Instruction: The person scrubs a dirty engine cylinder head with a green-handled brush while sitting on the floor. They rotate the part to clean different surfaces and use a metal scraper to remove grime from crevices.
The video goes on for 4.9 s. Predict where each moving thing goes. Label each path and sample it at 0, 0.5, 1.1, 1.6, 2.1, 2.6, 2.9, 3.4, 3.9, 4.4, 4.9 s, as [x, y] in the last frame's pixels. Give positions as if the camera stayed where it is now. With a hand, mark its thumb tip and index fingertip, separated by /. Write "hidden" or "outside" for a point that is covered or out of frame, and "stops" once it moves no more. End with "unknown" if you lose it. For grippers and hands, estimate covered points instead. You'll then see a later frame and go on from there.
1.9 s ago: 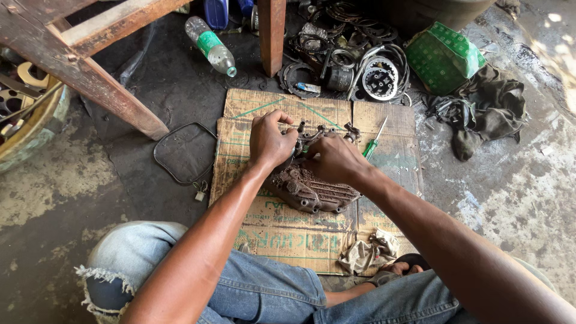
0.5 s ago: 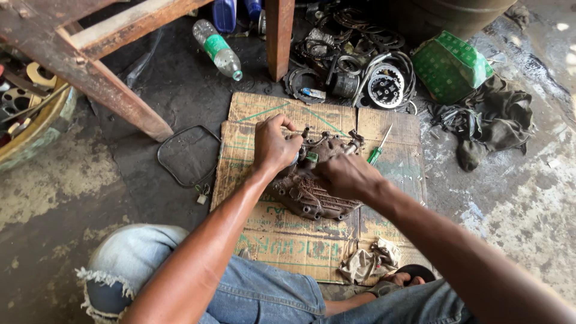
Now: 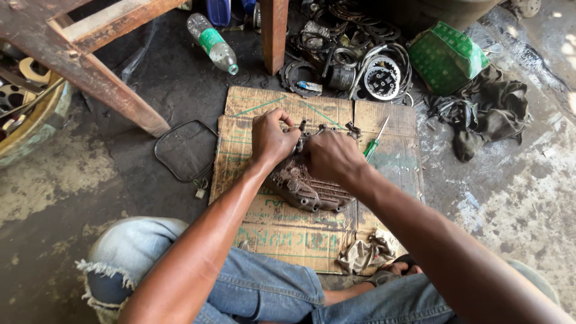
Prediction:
flat metal scraper blade: [308, 169] [306, 170] [307, 168] [308, 168] [308, 168] [301, 160] [302, 160] [303, 159] [310, 178] [309, 183] [319, 172]
right hand: [306, 155]/[318, 164] [316, 168]/[310, 171] [314, 162]/[315, 168] [302, 151]/[315, 160] [316, 166]/[310, 167] [308, 162]/[306, 164] [310, 162]/[305, 161] [311, 162]/[303, 160] [315, 174]/[312, 181] [307, 181]/[306, 190] [327, 176]/[323, 178]

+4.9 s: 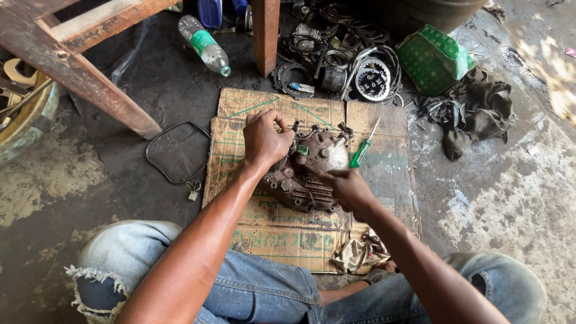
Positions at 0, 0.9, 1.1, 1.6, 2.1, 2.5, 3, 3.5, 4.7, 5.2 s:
flat metal scraper blade: [315, 172] [303, 166] [314, 154] [307, 167] [305, 154] [309, 156] [312, 147] [304, 156] [300, 162] hidden
right hand: [323, 176]/[319, 178] [327, 164]/[321, 155] [321, 166]/[305, 157] [310, 171]/[332, 167] [310, 155]/[313, 149] [322, 139]/[319, 125] [335, 103]/[318, 127] [321, 116]/[321, 138] [326, 128]/[319, 146] [306, 139]/[304, 157]

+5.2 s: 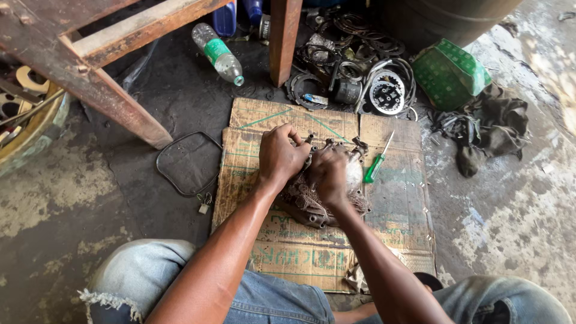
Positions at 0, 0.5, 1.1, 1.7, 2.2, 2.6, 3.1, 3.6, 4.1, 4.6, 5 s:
flat metal scraper blade: hidden hidden [322, 179] [344, 167] [322, 178] hidden hidden hidden hidden hidden [324, 182]
right hand: [325, 156]/[323, 174] [346, 149]/[327, 166] [351, 149]/[340, 170] [378, 139]/[361, 162] [369, 143]/[351, 167] [354, 143]/[346, 160] [336, 151]/[327, 172] [335, 148]/[329, 170] [343, 149]/[334, 170] [350, 143]/[333, 168] [341, 155]/[324, 167]

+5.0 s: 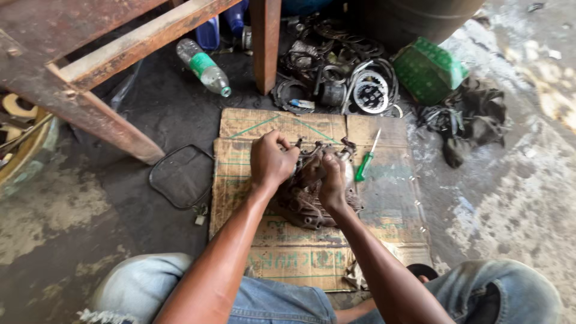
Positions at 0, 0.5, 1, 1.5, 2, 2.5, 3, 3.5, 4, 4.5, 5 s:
flat metal scraper blade: [315, 183] [311, 198] [308, 193] [310, 189] [307, 190] [310, 190] [305, 193] [305, 188] [310, 197] [312, 195] [319, 198]
right hand: [330, 155]/[314, 169] [318, 199]/[315, 198] [305, 196]/[305, 189] [318, 199]/[320, 183] [316, 203]/[319, 200] [322, 199]/[312, 182] [321, 200]/[307, 182] [321, 197]/[309, 186] [330, 200]/[315, 190] [319, 197]/[318, 201] [333, 198]/[317, 194]

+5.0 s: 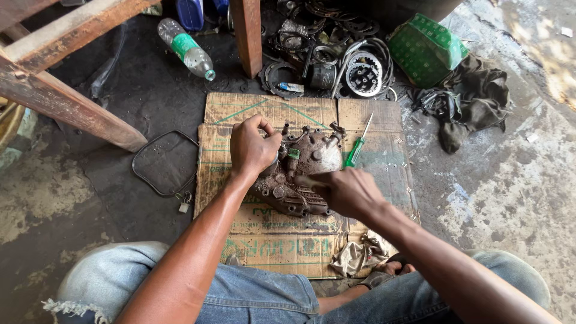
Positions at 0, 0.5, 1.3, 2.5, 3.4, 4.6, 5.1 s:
flat metal scraper blade: [301, 182] [298, 184] [291, 180] [290, 181] [293, 182] [287, 162] [290, 162]
right hand: [315, 182]/[300, 178] [302, 187]/[301, 185] [296, 180]/[300, 187] [295, 181]/[297, 179] [295, 179]/[300, 180] [309, 166]/[315, 178] [295, 160]/[297, 166]

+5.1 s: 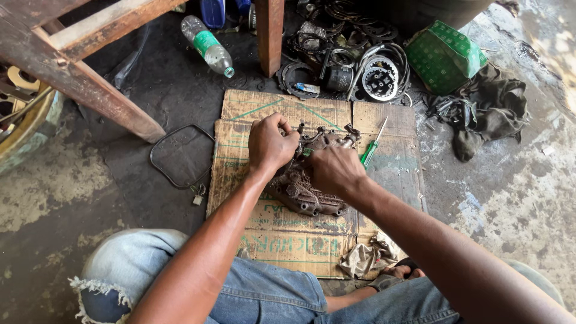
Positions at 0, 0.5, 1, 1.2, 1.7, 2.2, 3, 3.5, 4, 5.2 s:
flat metal scraper blade: [305, 162] [301, 165] [302, 168] [303, 168] [305, 167] [307, 166] [302, 167] [305, 173] [305, 161] [306, 181]
right hand: [310, 160]/[311, 166] [316, 171]/[319, 179] [307, 170]/[317, 181] [314, 167]/[321, 175] [313, 169]/[314, 177] [317, 174]/[309, 158] [315, 181]/[309, 159] [313, 174]/[320, 183] [320, 154]/[301, 163] [312, 184]/[310, 187]

